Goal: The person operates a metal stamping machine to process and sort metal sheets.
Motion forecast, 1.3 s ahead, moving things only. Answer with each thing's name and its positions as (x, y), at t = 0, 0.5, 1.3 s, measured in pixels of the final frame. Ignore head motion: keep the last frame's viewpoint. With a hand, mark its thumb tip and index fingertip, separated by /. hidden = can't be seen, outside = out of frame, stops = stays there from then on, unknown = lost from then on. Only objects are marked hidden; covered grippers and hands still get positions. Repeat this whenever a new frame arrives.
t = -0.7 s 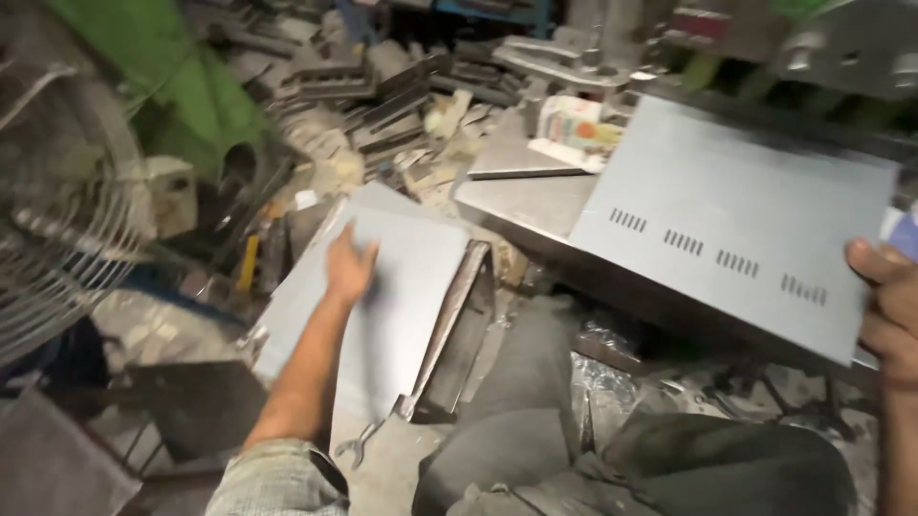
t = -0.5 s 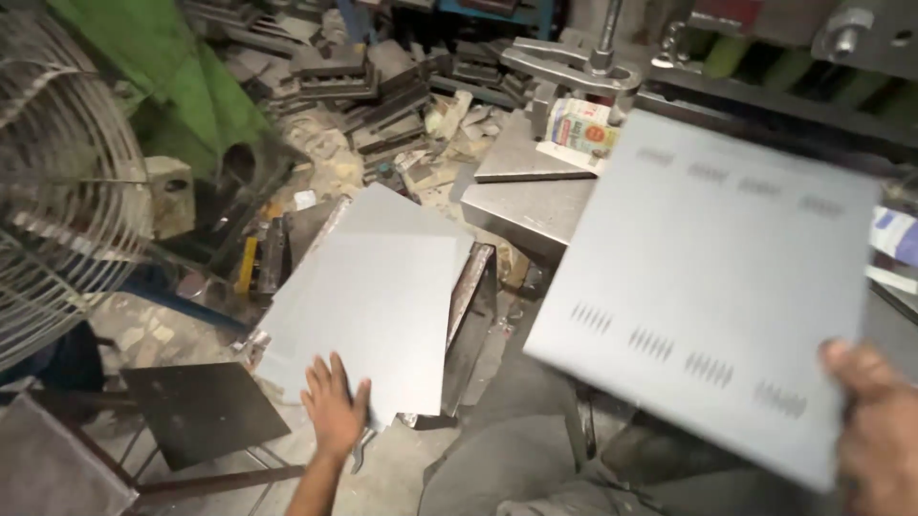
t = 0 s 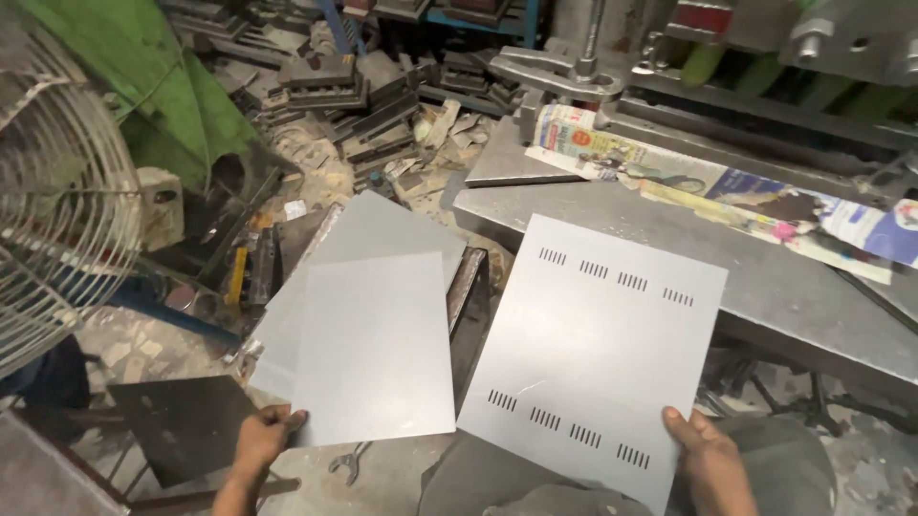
plain metal sheet: (374, 348) (362, 328) (361, 323)
left hand: (301, 412)/(295, 412) (318, 388)/(279, 381) (311, 385)/(267, 360)

